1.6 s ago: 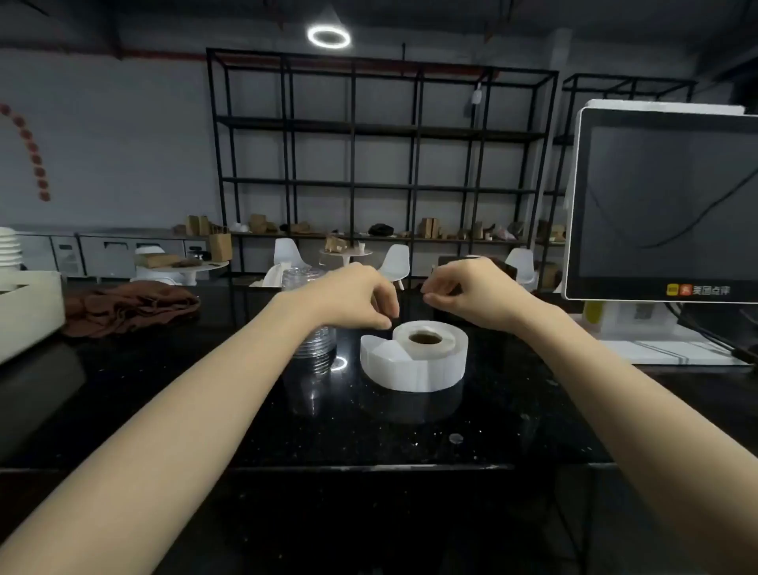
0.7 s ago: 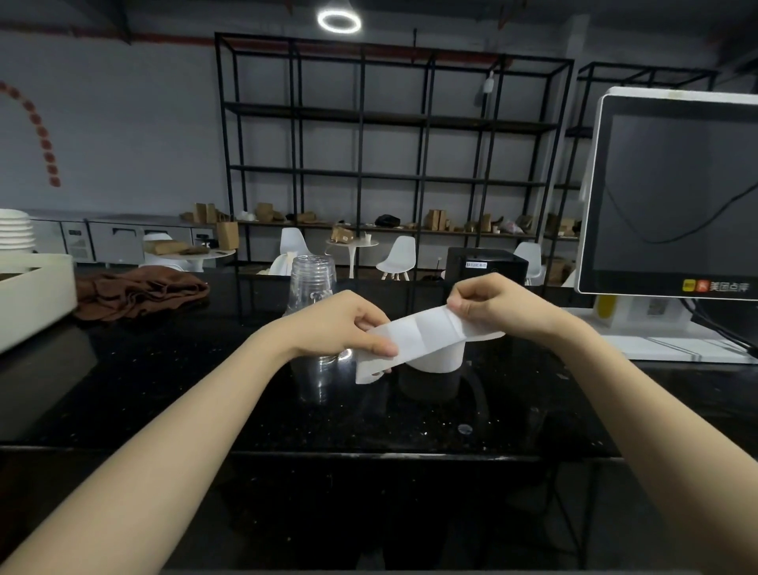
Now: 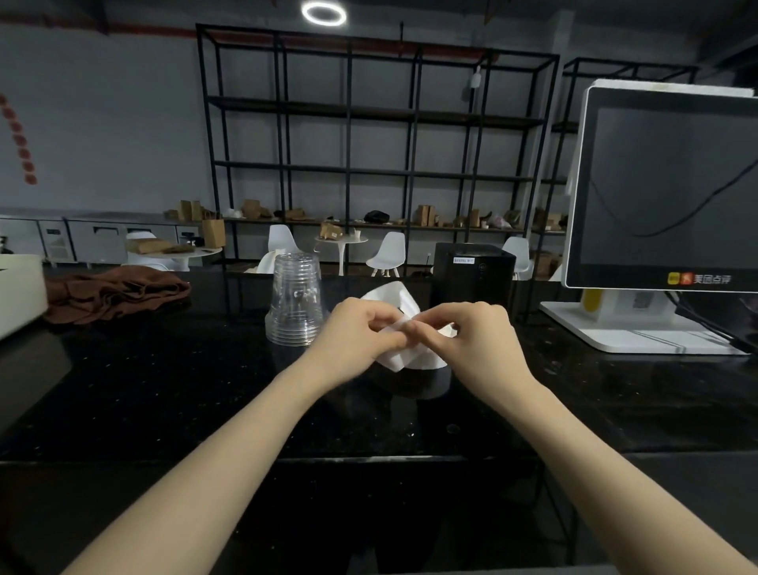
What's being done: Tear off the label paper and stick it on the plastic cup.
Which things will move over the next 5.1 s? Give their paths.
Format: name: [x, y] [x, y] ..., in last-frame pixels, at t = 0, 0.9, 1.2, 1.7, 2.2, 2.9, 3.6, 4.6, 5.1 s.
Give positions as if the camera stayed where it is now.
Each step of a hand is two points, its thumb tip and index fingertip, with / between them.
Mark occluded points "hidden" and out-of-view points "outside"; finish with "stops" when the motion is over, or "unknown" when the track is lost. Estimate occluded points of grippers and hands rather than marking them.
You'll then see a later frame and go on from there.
white label roll with backing strip: [409, 344] [410, 352] [409, 351] [406, 341] [377, 346] stops
clear plastic cup: [296, 292] [296, 292] [296, 292] [296, 292] [294, 294] [297, 259] [359, 296] [342, 306] [384, 282]
small white label: hidden hidden [417, 320] [439, 278] [375, 267] [373, 275] [391, 259] [356, 291] [397, 278]
left hand: [408, 338]/[419, 341] [412, 339]/[421, 335] [420, 333]/[428, 332] [410, 335]/[410, 348] [319, 257]/[267, 229] [311, 223]/[280, 215] [357, 245]/[360, 254] [337, 248]/[354, 262] [386, 219]/[386, 223]
right hand: [403, 321]/[405, 323] [410, 317]/[407, 329] [422, 310]/[414, 327] [452, 263]/[442, 282] [394, 255]/[383, 270] [391, 261]/[384, 279] [407, 257]/[407, 267] [348, 327]/[351, 285] [366, 303]/[404, 218]

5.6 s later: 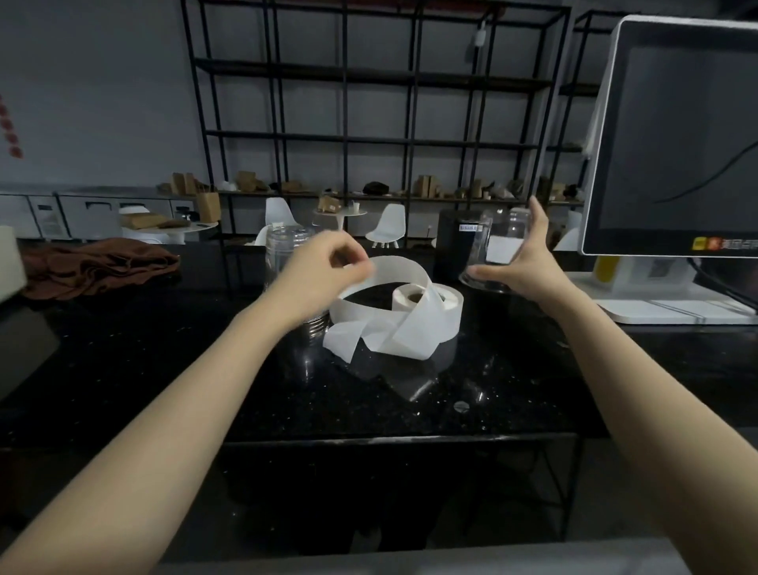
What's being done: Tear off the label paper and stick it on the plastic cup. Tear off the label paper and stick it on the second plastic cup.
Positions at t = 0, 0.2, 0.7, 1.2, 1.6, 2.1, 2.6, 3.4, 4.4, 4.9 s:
white label roll with backing strip: [415, 317] [415, 317] [418, 316] [397, 326] [390, 319] [392, 333] stops
clear plastic cup: [497, 250] [499, 276] [504, 284] stops
small white label: [503, 250] [504, 274] [506, 277] [508, 282] stops
small white label: hidden hidden hidden hidden hidden hidden hidden hidden [402, 302] [419, 289]
left hand: [375, 264]/[368, 265] [429, 329]/[415, 311] [408, 327]/[388, 328] [379, 354]/[394, 346] [382, 312]/[393, 320] [389, 312]/[406, 312] [399, 305]/[409, 299] [397, 309]/[412, 307] [394, 303]/[401, 299] [386, 305]/[395, 296]
right hand: [467, 270]/[531, 198] [474, 296]/[533, 226] [489, 267]/[505, 206] [399, 293]/[391, 295] [393, 271]/[386, 258] [393, 293]/[395, 300] [408, 288]/[401, 302] [392, 291]/[391, 295] [412, 271]/[398, 296] [427, 284]/[427, 300]

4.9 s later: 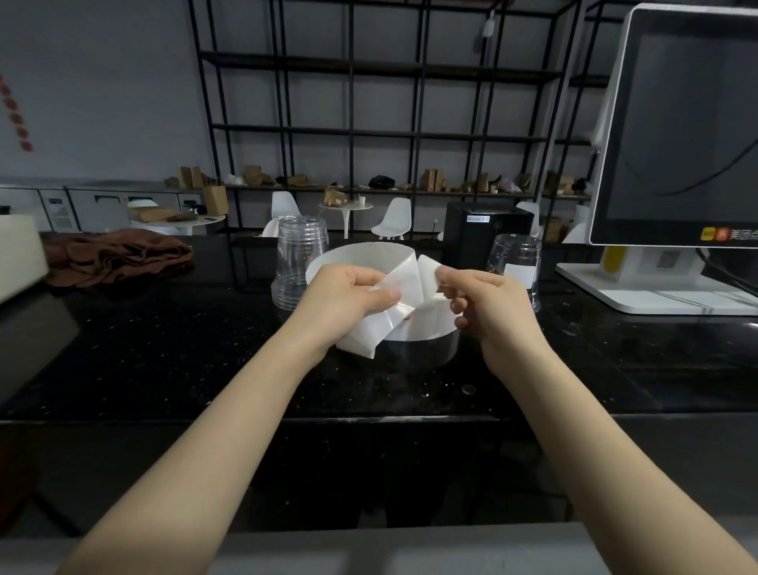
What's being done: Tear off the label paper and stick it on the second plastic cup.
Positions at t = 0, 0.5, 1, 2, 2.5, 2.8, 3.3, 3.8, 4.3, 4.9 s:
clear plastic cup: [301, 258] [301, 258] [301, 257] [333, 173] [377, 252] [373, 256] [372, 258] [383, 245] [401, 221] [514, 223]
small white label: [430, 276] [446, 246] [412, 245] [428, 234] [402, 218] [395, 229] [389, 235] [401, 239] [416, 226] [514, 230]
left hand: [398, 292]/[406, 283] [399, 256]/[395, 252] [327, 231]/[301, 216] [341, 129]/[321, 127] [374, 181]/[373, 196] [377, 186]/[375, 203] [375, 191]/[373, 206] [389, 180]/[381, 185] [395, 160]/[386, 143] [407, 244]/[380, 263]
right hand: [438, 271]/[438, 287] [455, 241]/[458, 249] [424, 239]/[421, 246] [442, 228]/[433, 232] [419, 224]/[415, 223] [408, 235]/[405, 234] [379, 278]/[380, 228] [412, 211]/[421, 172] [408, 174]/[403, 152] [504, 191]/[531, 179]

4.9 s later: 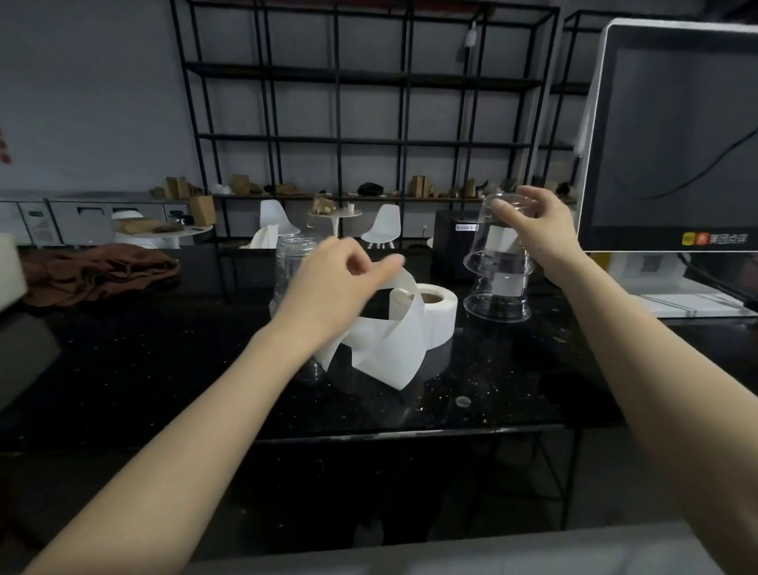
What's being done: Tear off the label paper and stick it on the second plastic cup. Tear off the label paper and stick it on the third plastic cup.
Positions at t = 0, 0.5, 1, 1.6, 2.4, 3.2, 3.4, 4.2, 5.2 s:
clear plastic cup: [502, 235] [497, 273] stops
clear plastic cup: [293, 272] [293, 272] [293, 272] [293, 272] [293, 272] [293, 272] [293, 272] [298, 280] [348, 245]
small white label: [502, 239] [500, 276] stops
small white label: hidden hidden hidden hidden hidden [436, 286] [456, 276] [410, 264] [432, 240]
left hand: [397, 257]/[370, 277] [406, 304]/[386, 316] [405, 295]/[416, 298] [400, 304]/[420, 305] [405, 304]/[418, 302] [381, 299]/[397, 289] [388, 301]/[401, 295] [326, 246]/[294, 239] [358, 189]/[339, 195]
right hand: [491, 201]/[517, 188] [486, 243]/[514, 231] [437, 243]/[440, 231] [408, 289]/[400, 293] [408, 287]/[404, 298] [460, 287]/[450, 298] [479, 275]/[467, 283] [435, 266]/[422, 268] [454, 235]/[445, 249]

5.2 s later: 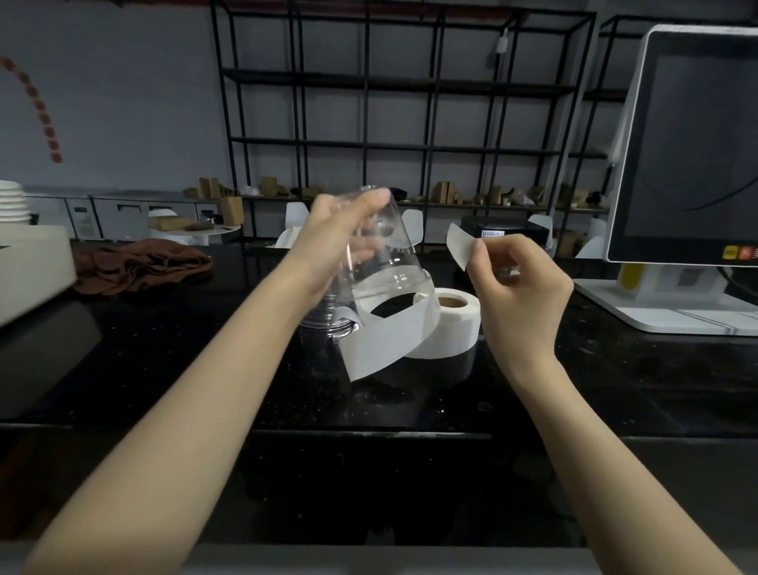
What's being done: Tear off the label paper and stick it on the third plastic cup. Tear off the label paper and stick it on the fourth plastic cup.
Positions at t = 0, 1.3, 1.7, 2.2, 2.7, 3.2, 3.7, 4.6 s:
clear plastic cup: [379, 247] [394, 287] [398, 282] [407, 272] [526, 206] [525, 257] [518, 279] [519, 279]
small white label: [459, 245] [415, 262] [413, 262] [430, 265] [528, 208] [525, 255] [522, 280] [525, 283]
left hand: [389, 193]/[369, 199] [390, 215]/[388, 228] [392, 209]/[397, 222] [410, 220]/[395, 187] [352, 252]/[332, 224] [339, 266]/[314, 240] [447, 249]/[422, 265] [416, 302]/[432, 301]
right hand: [482, 241]/[473, 254] [402, 301]/[396, 253] [449, 237]/[441, 204] [401, 227]/[389, 219] [523, 170]/[555, 151] [514, 225]/[548, 208] [508, 250]/[540, 222] [416, 283]/[417, 278]

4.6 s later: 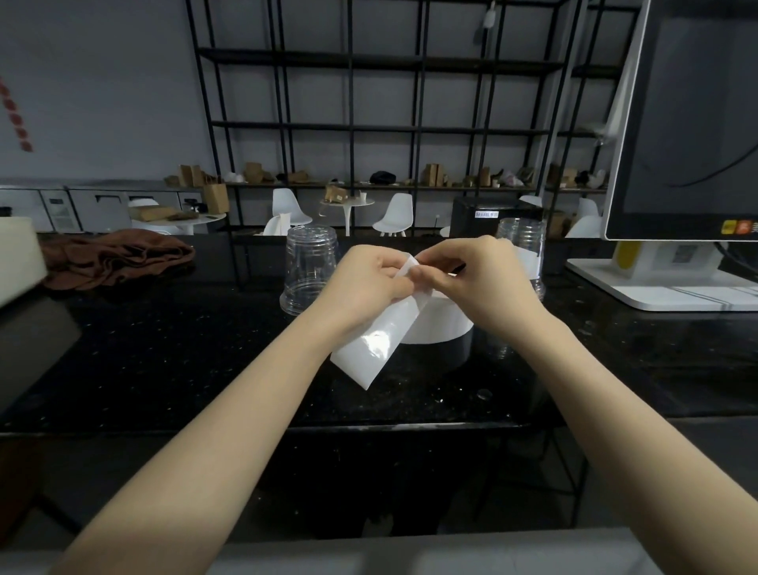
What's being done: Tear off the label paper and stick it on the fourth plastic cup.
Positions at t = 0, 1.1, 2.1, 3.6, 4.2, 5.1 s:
clear plastic cup: [310, 269] [310, 269] [310, 269] [312, 260] [273, 142] [415, 261]
small white label: hidden hidden [466, 246] [361, 242] [362, 222] [436, 225]
left hand: [411, 286]/[428, 284] [419, 279]/[433, 288] [368, 221]/[351, 210] [329, 217]/[303, 209] [287, 91]/[252, 85] [408, 196]/[405, 213]
right hand: [411, 266]/[411, 261] [427, 262]/[421, 273] [489, 238]/[476, 246] [380, 221]/[379, 236] [382, 204]/[374, 219] [460, 214]/[452, 229]

